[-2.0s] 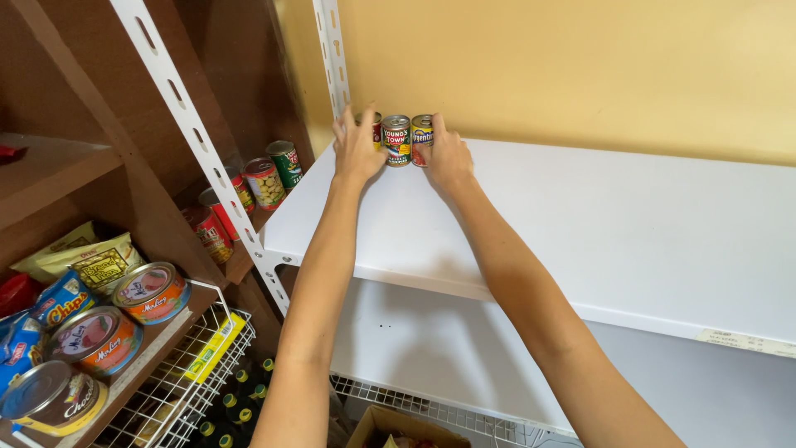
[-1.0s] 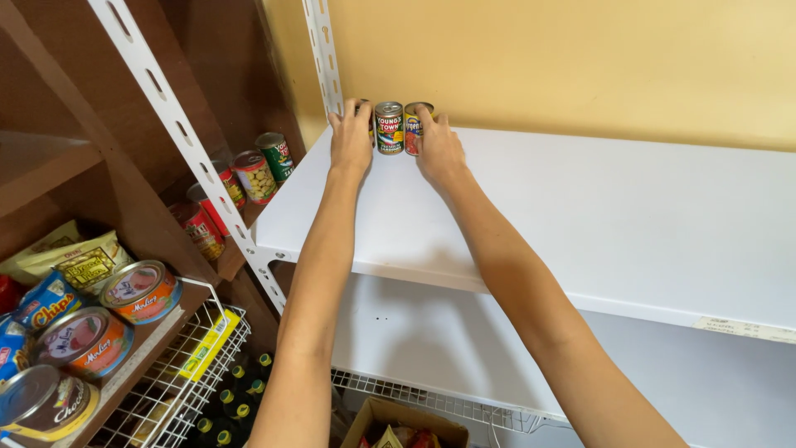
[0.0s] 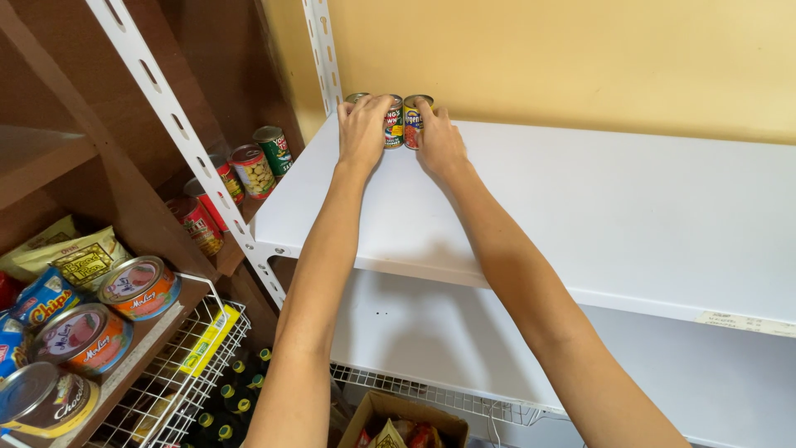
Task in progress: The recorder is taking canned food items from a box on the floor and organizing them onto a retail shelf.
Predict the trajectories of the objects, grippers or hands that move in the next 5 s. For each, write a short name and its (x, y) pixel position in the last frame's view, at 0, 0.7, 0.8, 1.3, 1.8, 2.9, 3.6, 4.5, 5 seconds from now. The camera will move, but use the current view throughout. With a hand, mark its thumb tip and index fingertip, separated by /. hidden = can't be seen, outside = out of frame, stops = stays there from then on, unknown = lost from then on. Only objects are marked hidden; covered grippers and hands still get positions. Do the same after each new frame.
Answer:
green Young's Town sardine can: (392, 122) (357, 79) stops
yellow Argentina can: (417, 121) (393, 79) stops
left hand: (384, 117)/(391, 104) (432, 132)/(432, 121) (457, 149)/(454, 142) outside/(689, 441) outside outside outside outside outside
right hand: (419, 135)/(419, 100) (429, 153)/(441, 116) (456, 164)/(459, 143) outside/(702, 441) outside outside outside outside outside

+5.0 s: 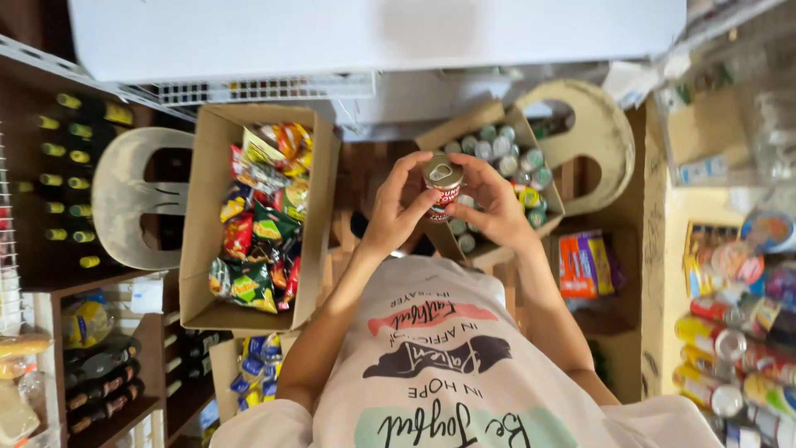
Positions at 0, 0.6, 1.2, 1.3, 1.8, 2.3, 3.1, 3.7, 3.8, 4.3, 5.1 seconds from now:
red Young's Town sardine can: (442, 188) (208, 17) outside outside outside outside outside outside outside outside outside
left hand: (436, 193)/(426, 156) (213, 25)/outside outside outside outside outside outside outside outside outside outside
right hand: (448, 210)/(448, 157) (267, 58)/outside outside outside outside outside outside outside outside outside outside

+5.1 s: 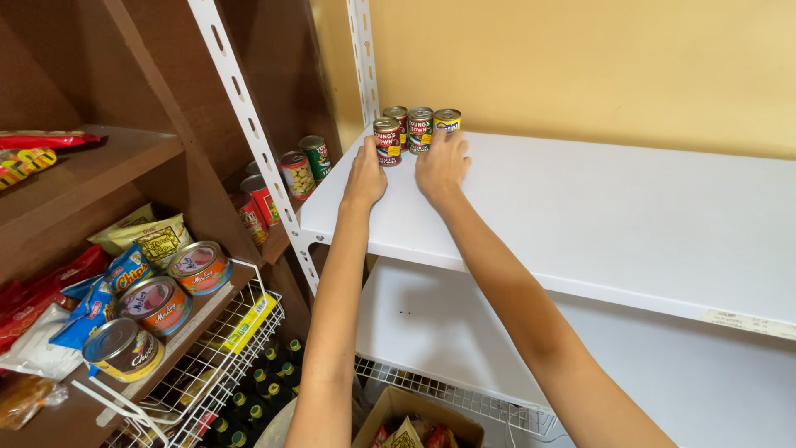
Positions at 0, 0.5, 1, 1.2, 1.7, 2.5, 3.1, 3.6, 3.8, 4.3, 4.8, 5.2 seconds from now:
left hand: (376, 165)/(377, 141) (374, 164)/(374, 140) (373, 163)/(373, 139) (377, 161)/(375, 137) (453, 171)/(448, 162) outside outside outside outside outside outside outside
right hand: (420, 159)/(432, 142) (430, 158)/(451, 133) (428, 159)/(453, 126) (431, 160)/(453, 137) (457, 175)/(456, 166) outside outside outside outside outside outside outside

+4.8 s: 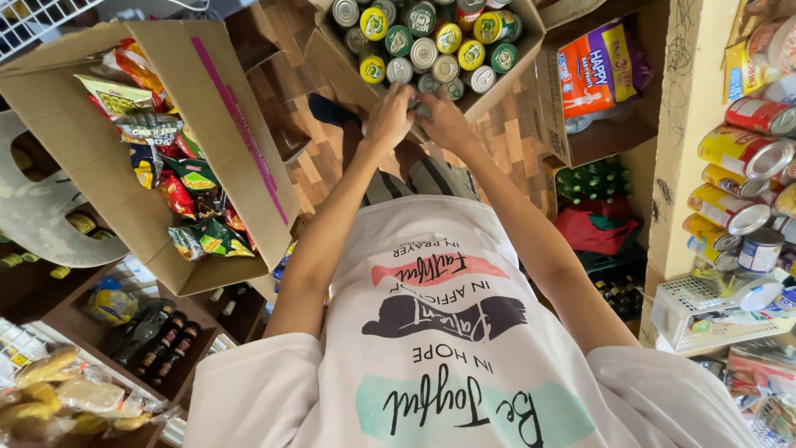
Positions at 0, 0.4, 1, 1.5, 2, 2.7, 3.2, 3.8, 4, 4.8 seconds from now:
yellow Argentina can: (445, 68) (445, 68) (454, 52) (448, 71) (451, 75) (448, 83) (448, 92) (425, 109) (386, 117) hidden
left hand: (412, 111)/(412, 93) (436, 89)/(438, 58) (446, 83)/(440, 46) (439, 98)/(431, 63) (438, 102)/(436, 72) (443, 89)/(438, 67) (450, 97)/(441, 73) (437, 101)/(435, 75) (416, 98)/(414, 67) (226, 158)/(157, 91)
right hand: (417, 118)/(416, 95) (440, 89)/(452, 52) (449, 83)/(464, 42) (447, 95)/(459, 58) (448, 100)/(448, 57) (454, 68)/(456, 64) (460, 69)/(450, 75) (450, 86)/(442, 75) (426, 120)/(429, 58) (260, 144)/(203, 60)

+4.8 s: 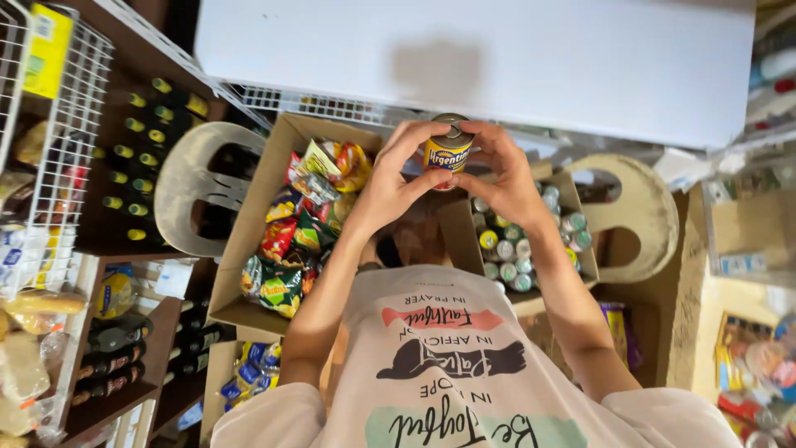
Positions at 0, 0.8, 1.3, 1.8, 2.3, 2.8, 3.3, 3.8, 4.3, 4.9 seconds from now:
yellow Argentina can: (446, 152) outside outside outside outside outside outside outside outside outside
left hand: (448, 175)/(447, 128) outside outside outside outside outside outside outside outside outside
right hand: (452, 180)/(461, 127) outside outside outside outside outside outside outside outside outside

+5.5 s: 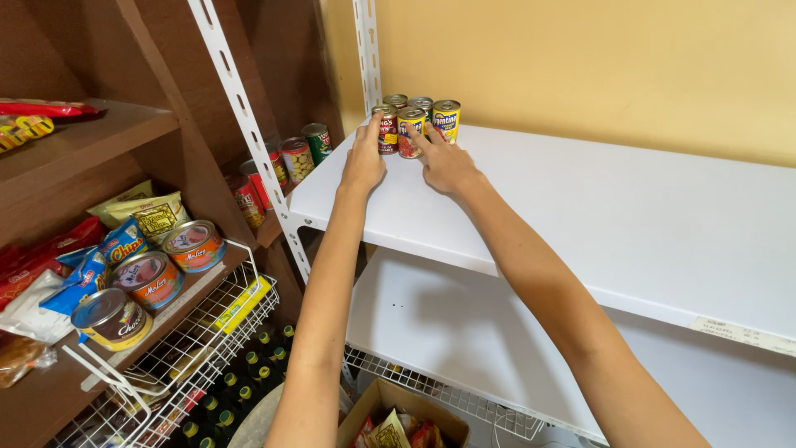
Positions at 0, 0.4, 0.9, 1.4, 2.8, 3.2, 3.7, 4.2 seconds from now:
left hand: (373, 155)/(380, 111) (374, 157)/(381, 109) (383, 159)/(386, 110) (474, 203)/(470, 199) outside outside outside outside
right hand: (431, 167)/(408, 124) (430, 164)/(409, 122) (428, 167)/(412, 130) (484, 216)/(486, 209) outside outside outside outside

